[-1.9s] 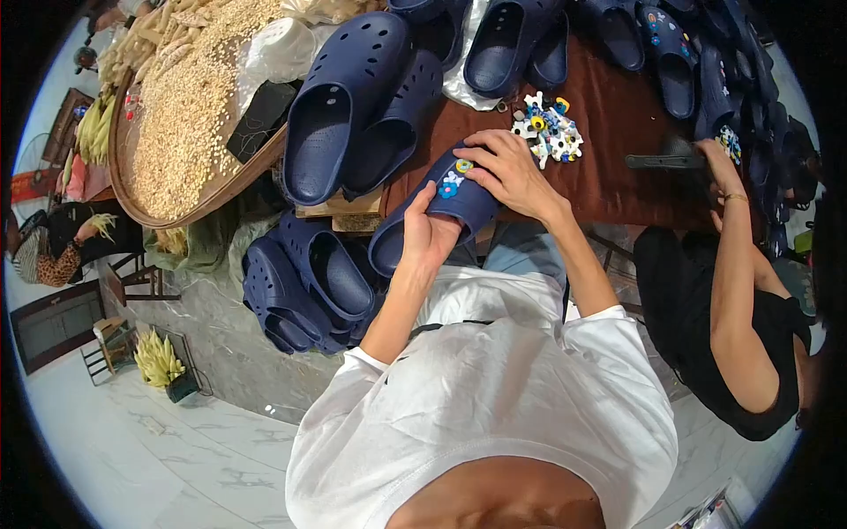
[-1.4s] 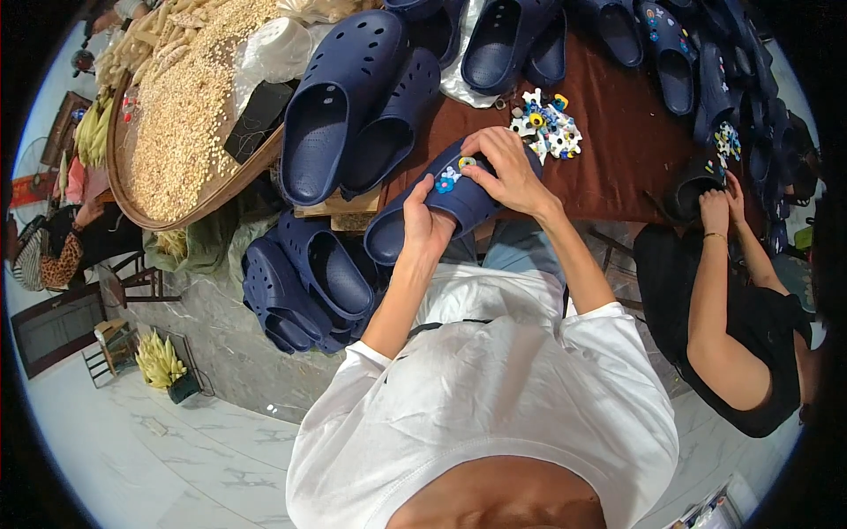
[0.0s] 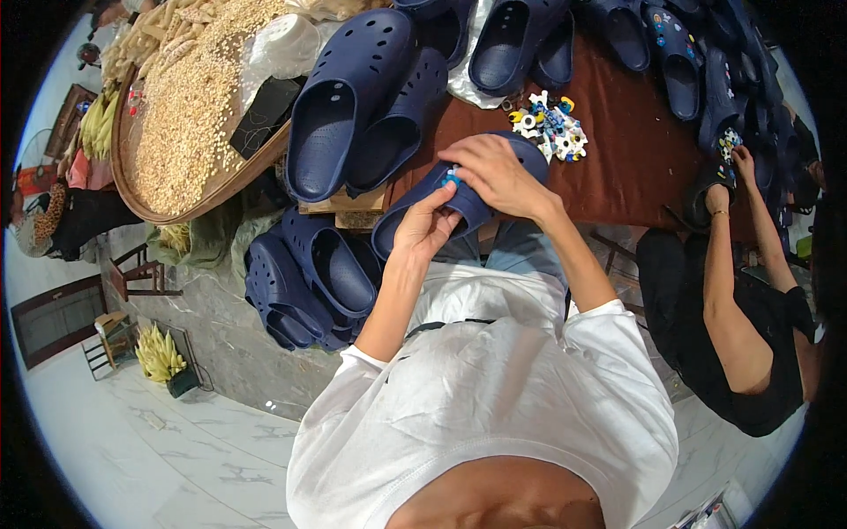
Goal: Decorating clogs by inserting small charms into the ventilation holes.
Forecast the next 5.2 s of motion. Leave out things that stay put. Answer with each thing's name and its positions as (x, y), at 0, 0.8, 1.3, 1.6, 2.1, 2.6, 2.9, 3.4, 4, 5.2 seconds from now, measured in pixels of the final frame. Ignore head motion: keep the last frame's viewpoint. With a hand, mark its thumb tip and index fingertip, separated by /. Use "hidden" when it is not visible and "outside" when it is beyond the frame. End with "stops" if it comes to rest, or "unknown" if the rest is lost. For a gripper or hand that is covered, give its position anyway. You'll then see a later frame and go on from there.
navy blue clog: (461, 193) (459, 190) (462, 184) (461, 189) (462, 188) (466, 183) (460, 182) (398, 218) (283, 267) (285, 278)
left hand: (448, 184)/(449, 175) (446, 179)/(451, 171) (441, 176)/(446, 172) (433, 183)/(442, 179) (439, 183)/(443, 176) (462, 188)/(468, 195) (455, 195)/(466, 204) (353, 284)/(363, 240) (268, 291)/(272, 284) (331, 284)/(305, 285)
right hand: (461, 171)/(453, 159) (470, 174)/(475, 169) (530, 119)/(532, 112) (448, 183)/(440, 163) (449, 159)/(448, 158) (556, 117)/(554, 111) (554, 141)/(552, 128) (534, 169)/(530, 158) (532, 171)/(529, 160) (534, 87)/(552, 71)

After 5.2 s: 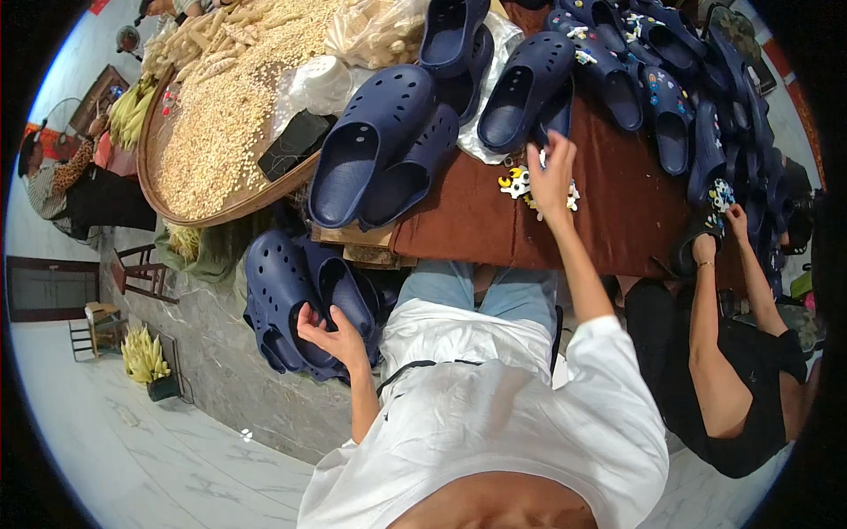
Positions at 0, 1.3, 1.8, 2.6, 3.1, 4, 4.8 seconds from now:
navy blue clog: (524, 90) (474, 213) (471, 210) (467, 214) (469, 229) (466, 226) (456, 238)
white long-eared character charm: hidden hidden hidden hidden hidden (524, 155) (497, 197)
left hand: (332, 308)/(307, 305) (466, 274)/(470, 257) (483, 266)/(478, 237) (470, 198)/(474, 190) (467, 218)/(471, 207) (497, 196)/(502, 182) (494, 206)/(501, 192)
right hand: (532, 146)/(549, 132) (497, 248)/(513, 225) (514, 186)/(518, 165) (515, 189)/(517, 182) (535, 161)/(547, 154) (530, 163)/(524, 153) (500, 201)/(504, 185)

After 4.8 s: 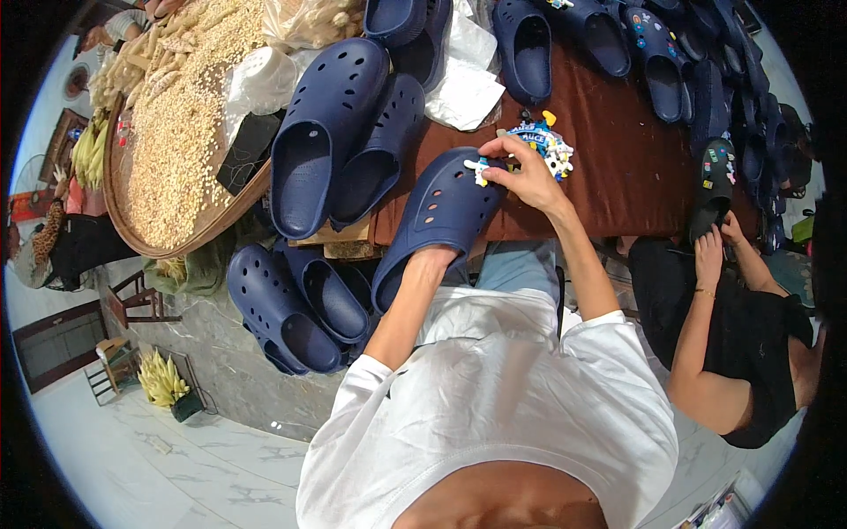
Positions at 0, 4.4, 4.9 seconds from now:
yellow ring charm: hidden (505, 165) (475, 198)
white long-eared character charm: (479, 169) (459, 171) (459, 171)
right hand: (483, 174)/(485, 154) (503, 168)/(509, 159) (479, 199)/(476, 193)

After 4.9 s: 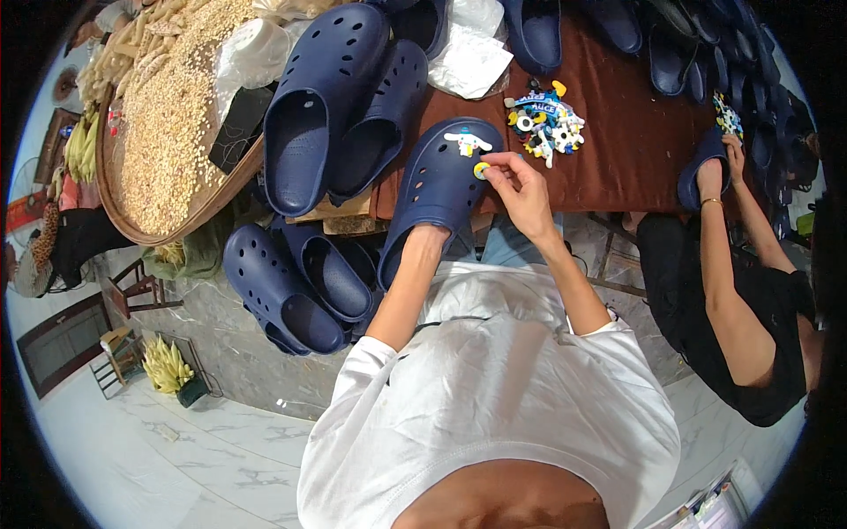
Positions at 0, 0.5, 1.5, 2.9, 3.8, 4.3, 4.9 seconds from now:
right hand: (486, 171)/(483, 164) (483, 172)/(487, 169) (479, 172)/(485, 167) (480, 174)/(486, 167) (476, 159)/(484, 153) (464, 138)/(472, 124) (518, 167)/(517, 157)

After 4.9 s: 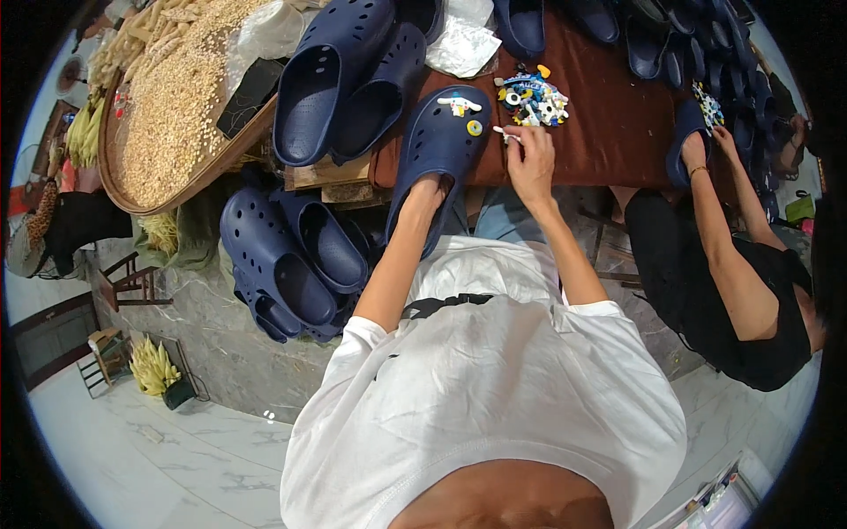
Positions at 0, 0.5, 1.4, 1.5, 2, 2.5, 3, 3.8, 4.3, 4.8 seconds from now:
left hand: (453, 121)/(454, 110) (452, 128)/(452, 117) (449, 143)/(451, 133) (446, 146)/(449, 137) (446, 149)/(452, 142) (446, 152)/(449, 145) (438, 178)/(444, 167) (446, 171)/(443, 161) (448, 160)/(451, 159) (449, 163)/(449, 185)
right hand: (509, 138)/(508, 129) (517, 120)/(520, 109) (475, 146)/(473, 143) (475, 147)/(474, 144) (475, 149)/(481, 151) (474, 153)/(479, 155) (479, 148)/(475, 139) (518, 116)/(522, 100) (508, 98)/(511, 89) (476, 161)/(474, 156)

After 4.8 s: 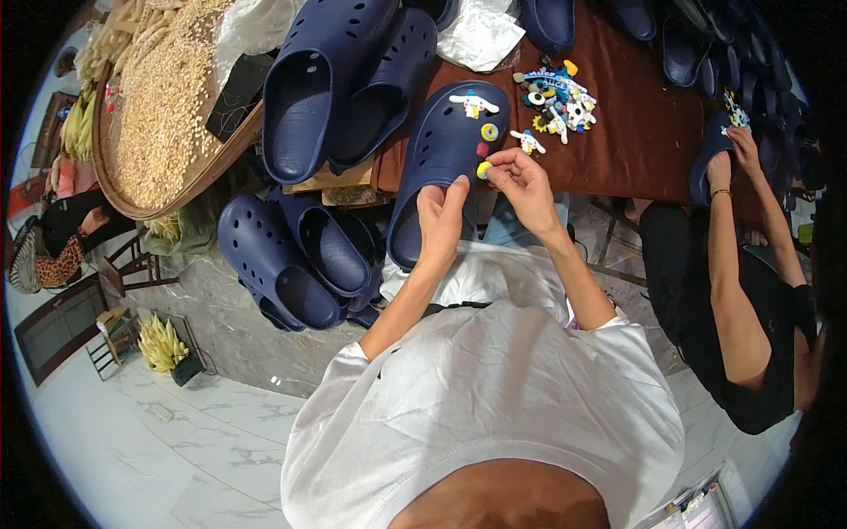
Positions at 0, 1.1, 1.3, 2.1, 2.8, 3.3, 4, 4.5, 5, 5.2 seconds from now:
navy blue clog: (445, 164) (446, 165) (444, 163) (446, 169) (433, 178) stops
yellow-green oval charm: (484, 169) (484, 169) (478, 172) (493, 203) stops
round orange and yellow charm: hidden hidden hidden hidden (486, 128) (491, 136) (486, 135) (496, 145) stops
left hand: (459, 176)/(459, 200) (473, 179)/(475, 168) (448, 169)/(465, 165) (440, 181)/(445, 173) (461, 187)/(456, 164) (468, 194)/(462, 176) stops
right hand: (489, 172)/(487, 164) (487, 172)/(487, 165) (486, 176)/(487, 161) (541, 109)/(544, 90) (499, 125)/(499, 119) (499, 135)/(501, 126) (491, 141)/(494, 123) (494, 144)/(493, 108) stops

